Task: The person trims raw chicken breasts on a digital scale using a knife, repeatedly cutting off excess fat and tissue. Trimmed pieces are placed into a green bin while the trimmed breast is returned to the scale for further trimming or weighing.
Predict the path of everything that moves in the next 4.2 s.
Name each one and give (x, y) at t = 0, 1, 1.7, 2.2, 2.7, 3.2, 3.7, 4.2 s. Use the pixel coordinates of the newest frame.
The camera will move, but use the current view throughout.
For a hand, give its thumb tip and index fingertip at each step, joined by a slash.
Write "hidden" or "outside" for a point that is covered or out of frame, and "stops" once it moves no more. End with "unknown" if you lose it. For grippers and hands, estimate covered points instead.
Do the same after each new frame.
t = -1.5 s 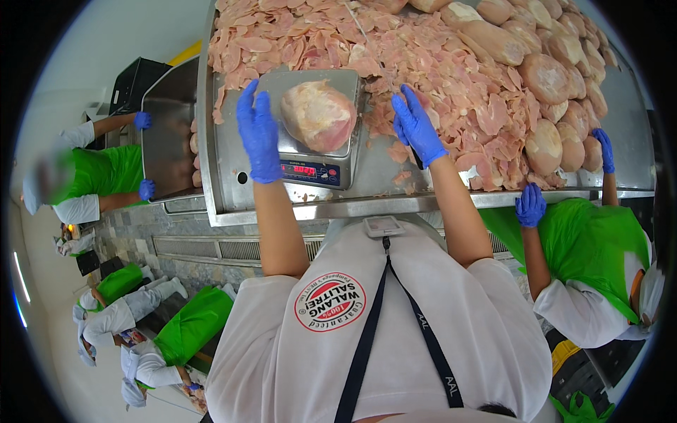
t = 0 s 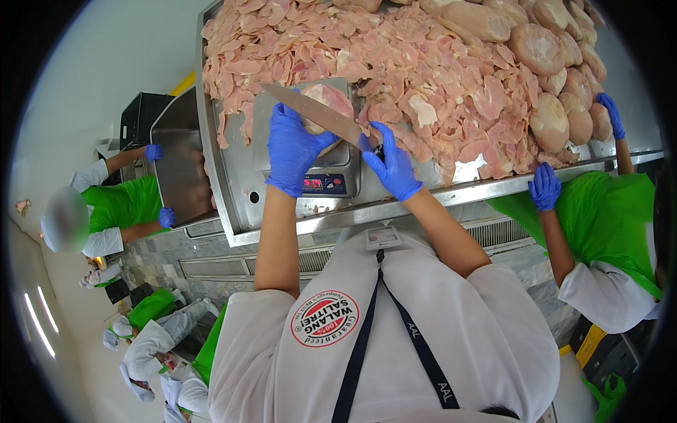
large black-handled knife: (332, 121) (320, 107) (312, 109) (324, 90) (330, 119) (305, 139) (286, 116) (313, 93)
raw meat chunk with pink end: (324, 110) (324, 115) (321, 130) (320, 126) (314, 131) (317, 123) (318, 128) (322, 126)
left hand: (341, 132)/(303, 97) (335, 143)/(315, 89) (309, 114)/(291, 103) (307, 107)/(298, 96) (289, 111)/(284, 104) (287, 103)/(296, 99) (296, 106)/(300, 99) (286, 100)/(295, 96)
right hand: (361, 156)/(375, 123) (356, 131)/(364, 97) (352, 141)/(346, 121) (339, 105)/(337, 121) (371, 147)/(385, 110) (342, 155)/(342, 103) (330, 138)/(325, 95) (322, 94)/(322, 100)

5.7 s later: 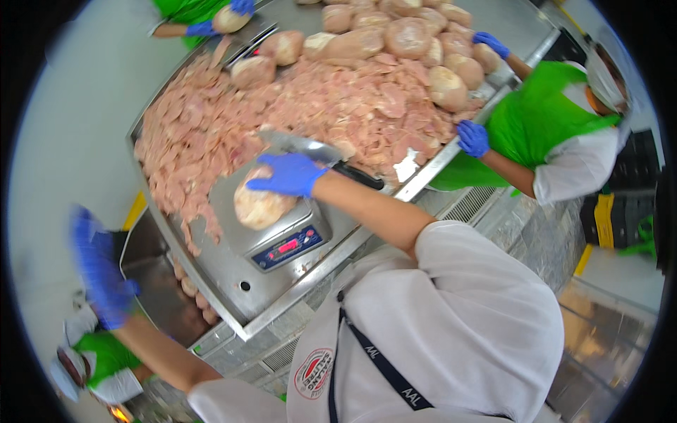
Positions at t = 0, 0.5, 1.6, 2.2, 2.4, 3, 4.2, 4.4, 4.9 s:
large black-handled knife: (320, 154) (320, 154) (320, 154) (320, 154) (320, 154) (321, 154) (267, 214) (245, 205) (240, 181)
raw meat chunk with pink end: (264, 197) (200, 286) hidden hidden hidden hidden hidden hidden hidden
large rounded raw meat chunk: (447, 88) (447, 88) (433, 94) (333, 130) (272, 170) (257, 215) (263, 206) (262, 206) (273, 210)
left hand: (145, 237)/(144, 217) (195, 302)/(199, 282) (406, 101)/(422, 109) (298, 104)/(277, 117) (237, 155)/(248, 143) (220, 231)/(207, 205) (277, 213)/(238, 187) (276, 215)/(243, 184) (284, 226)/(261, 184)
right hand: (254, 188)/(263, 166) (226, 233)/(221, 202) (451, 75)/(432, 82) (361, 104)/(351, 91) (281, 165)/(285, 123) (341, 172)/(337, 138) (306, 220)/(304, 178) (282, 210)/(279, 171) (276, 188)/(272, 158)

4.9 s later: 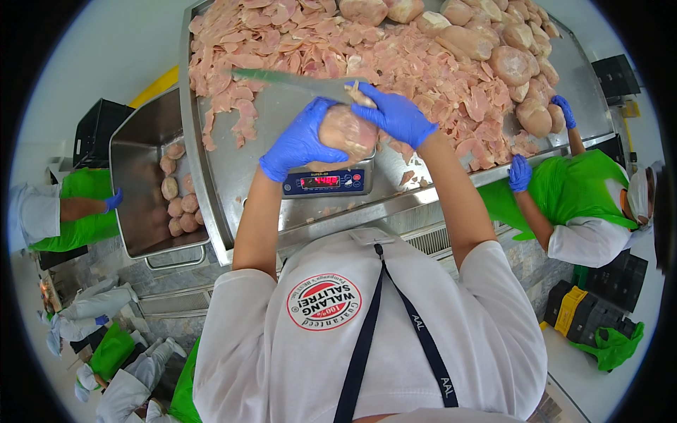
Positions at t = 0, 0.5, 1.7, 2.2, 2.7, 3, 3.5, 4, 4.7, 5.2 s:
large black-handled knife: (323, 88) (352, 104) (326, 147) (329, 99) (348, 80) (317, 114) (320, 100) (338, 83) (348, 110) (363, 110)
large rounded raw meat chunk: (343, 134) (330, 126) (327, 121) (321, 126) (307, 108) (312, 109) (331, 123) (341, 125) (350, 119) (355, 117)
left hand: (347, 155)/(342, 103) (339, 135)/(320, 92) (326, 134)/(317, 88) (320, 146)/(316, 87) (311, 113)/(272, 85) (306, 109)/(288, 78) (330, 122)/(321, 85) (347, 119)/(316, 90) (358, 129)/(341, 88) (360, 131)/(339, 87)
right hand: (353, 115)/(357, 87) (386, 140)/(396, 103) (367, 163)/(372, 114) (364, 123)/(373, 91) (380, 118)/(396, 78) (362, 136)/(367, 96) (356, 126)/(357, 90) (359, 132)/(373, 97) (377, 138)/(372, 98) (394, 139)/(384, 98)

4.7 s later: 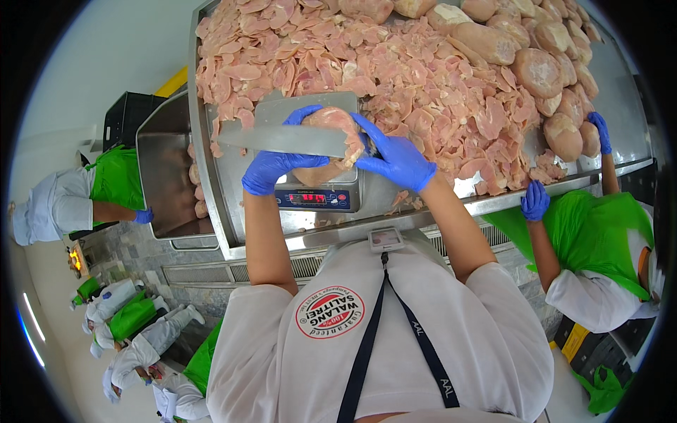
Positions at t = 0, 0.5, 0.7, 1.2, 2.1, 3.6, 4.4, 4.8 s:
large black-handled knife: (315, 142) (330, 142) (315, 128) (365, 79) (312, 89) (322, 80) (309, 102) (312, 117)
large rounded raw meat chunk: (325, 146) (332, 142) (328, 145) (324, 133) (337, 132) (336, 141) (329, 138) (321, 141)
left hand: (330, 159)/(320, 109) (335, 159)/(318, 108) (333, 156)/(325, 106) (330, 158)/(293, 107) (345, 156)/(307, 104) (353, 150)/(293, 109) (338, 138)/(311, 94) (338, 143)/(305, 100)
right hand: (355, 164)/(357, 116) (374, 165)/(367, 119) (357, 150)/(347, 108) (385, 132)/(396, 87) (347, 104)/(338, 83) (349, 124)/(366, 88) (334, 134)/(353, 101) (349, 156)/(359, 115)

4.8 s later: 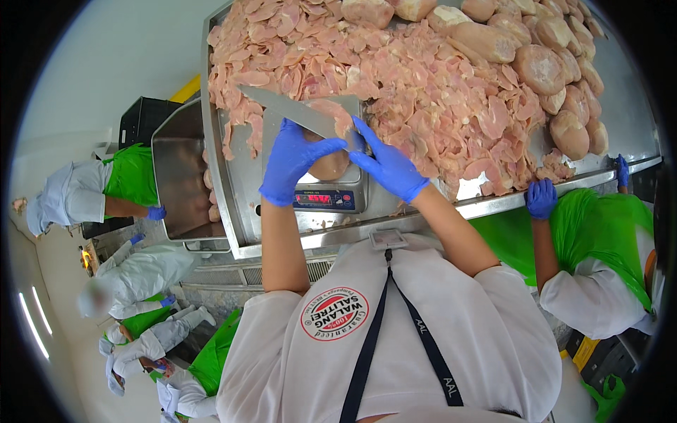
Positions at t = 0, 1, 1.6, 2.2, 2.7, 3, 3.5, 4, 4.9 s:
large black-handled knife: (314, 121) (352, 113) (358, 72) (337, 108) (378, 130) (374, 100) (351, 89) (311, 133) (302, 138)
large rounded raw meat chunk: (324, 144) (326, 143) (323, 133) (299, 140) (295, 139) (295, 139) (278, 138) (281, 148) (315, 156)
left hand: (339, 145)/(309, 104) (331, 167)/(297, 102) (316, 159)/(287, 122) (298, 136)/(266, 118) (247, 123)/(243, 105) (266, 119)/(255, 107) (256, 133)/(262, 112) (298, 150)/(266, 115) (318, 179)/(299, 127)
right hand: (351, 157)/(361, 117) (356, 126)/(358, 105) (357, 121)/(363, 81) (359, 148)/(366, 108) (394, 156)/(392, 109) (372, 135)/(379, 116) (340, 122)/(348, 104) (349, 167)/(353, 132) (348, 167)/(354, 140)

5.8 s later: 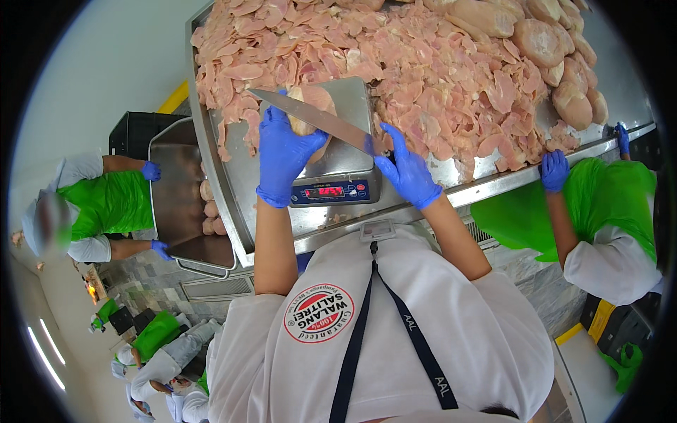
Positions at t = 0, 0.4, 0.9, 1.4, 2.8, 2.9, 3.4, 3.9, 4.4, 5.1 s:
large black-handled knife: (336, 127) (290, 101) (293, 88) (316, 93) (333, 131) (332, 139) (319, 134) (313, 124) (307, 118) (334, 104)
large rounded raw meat chunk: (310, 122) (312, 122) (313, 124) (325, 138) (317, 117) (319, 115) (321, 117) (321, 118) (313, 127) (320, 126)
left hand: (325, 129)/(287, 92) (327, 142)/(296, 93) (320, 150)/(292, 98) (325, 165)/(312, 106) (335, 143)/(286, 95) (334, 141)/(293, 92) (329, 149)/(303, 89) (325, 149)/(311, 91) (324, 155)/(291, 99) (331, 151)/(298, 97)
right hand: (374, 159)/(387, 125) (329, 125)/(338, 96) (334, 114)/(331, 98) (355, 116)/(339, 115) (370, 157)/(387, 116) (367, 161)/(386, 120) (351, 148)/(366, 99) (355, 139)/(367, 96) (353, 133)/(350, 99) (367, 123)/(371, 111)

